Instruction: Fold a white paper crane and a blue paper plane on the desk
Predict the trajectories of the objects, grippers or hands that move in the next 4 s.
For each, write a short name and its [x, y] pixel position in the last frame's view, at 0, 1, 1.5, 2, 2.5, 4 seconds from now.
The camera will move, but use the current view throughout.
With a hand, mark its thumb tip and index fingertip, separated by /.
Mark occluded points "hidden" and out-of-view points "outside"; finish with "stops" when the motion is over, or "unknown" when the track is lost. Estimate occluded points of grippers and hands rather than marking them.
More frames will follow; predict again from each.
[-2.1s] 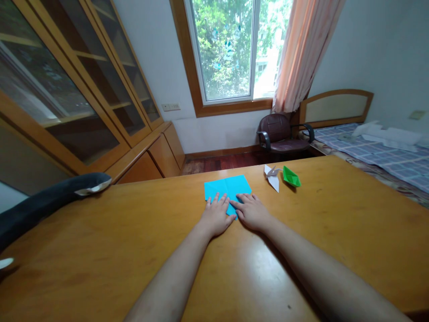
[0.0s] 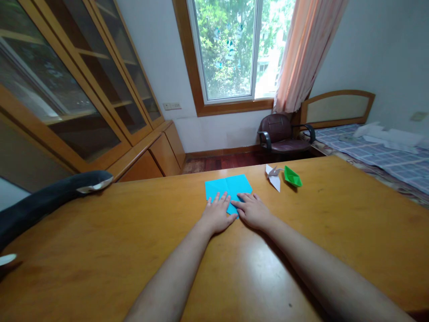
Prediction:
left hand: [237, 214]/[231, 197] [222, 202]/[210, 191] [215, 197]/[214, 189] [230, 210]/[225, 197] [238, 216]/[220, 195] [231, 219]/[230, 211]
right hand: [237, 209]/[231, 203] [238, 209]/[231, 203] [238, 209]/[231, 203] [237, 209]/[231, 203] [237, 210]/[231, 203] [248, 215]/[235, 205]

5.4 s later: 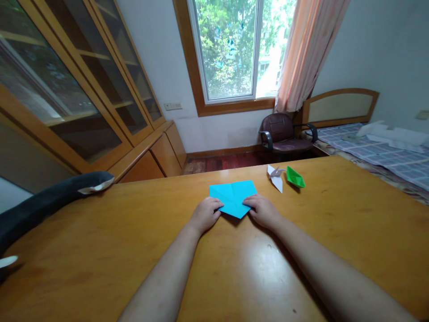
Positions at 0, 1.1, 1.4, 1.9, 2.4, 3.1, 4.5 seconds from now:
left hand: [220, 211]/[225, 207] [218, 208]/[222, 207] [219, 207]/[221, 205] [217, 203]/[220, 199] [218, 204]/[221, 199] [218, 205]/[221, 203] [218, 207]/[224, 204]
right hand: [251, 209]/[241, 206] [254, 206]/[246, 205] [253, 204]/[247, 202] [251, 200]/[245, 197] [250, 199]/[245, 196] [247, 200]/[244, 200] [247, 202]/[244, 200]

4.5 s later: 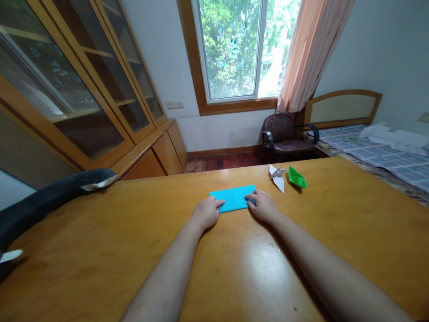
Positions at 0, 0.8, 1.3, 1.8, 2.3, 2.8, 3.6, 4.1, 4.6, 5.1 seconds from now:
left hand: [219, 206]/[225, 203] [237, 210]/[241, 204] [245, 221]/[241, 202] [246, 222]/[241, 202] [246, 222]/[240, 202] [245, 223]/[238, 201] [222, 215]/[216, 213] [226, 206]/[222, 207] [228, 205]/[223, 204] [229, 205]/[224, 203]
right hand: [248, 201]/[245, 199] [248, 202]/[245, 199] [247, 202]/[244, 199] [246, 209]/[242, 210] [249, 219]/[246, 208] [254, 216]/[251, 210] [252, 206]/[253, 209] [251, 202]/[252, 205] [250, 204]/[248, 203] [251, 204]/[246, 198]

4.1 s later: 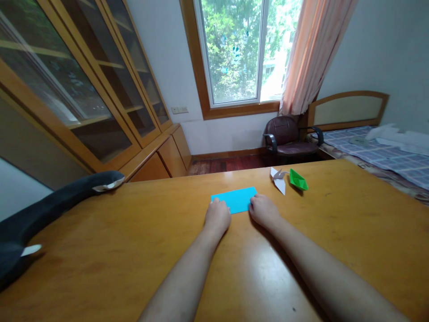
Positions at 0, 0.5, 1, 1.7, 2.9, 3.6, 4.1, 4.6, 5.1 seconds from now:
left hand: [228, 208]/[224, 209] [229, 206]/[225, 206] [230, 207]/[226, 205] [230, 207]/[226, 204] [230, 207]/[226, 202] [227, 206]/[226, 198] stops
right hand: [252, 204]/[253, 207] [251, 206]/[249, 204] [252, 206]/[248, 200] stops

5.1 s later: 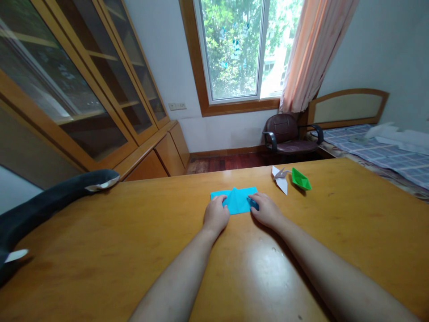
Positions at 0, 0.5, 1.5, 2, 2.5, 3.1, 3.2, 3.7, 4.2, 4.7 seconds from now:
left hand: [225, 206]/[227, 196] [225, 203]/[229, 199] [232, 206]/[235, 200] [234, 206]/[232, 199] [227, 208]/[232, 204] [224, 207]/[228, 207] [224, 207]/[228, 207] [223, 207]/[228, 206] [223, 208]/[228, 209] [229, 212]/[235, 213]
right hand: [253, 207]/[247, 199] [253, 205]/[248, 193] [249, 206]/[247, 198] [248, 209]/[248, 201] [253, 210]/[251, 207] [253, 211]/[250, 209] [254, 210]/[253, 212] [256, 210]/[256, 213] [258, 206]/[250, 209] [254, 211]/[244, 209]

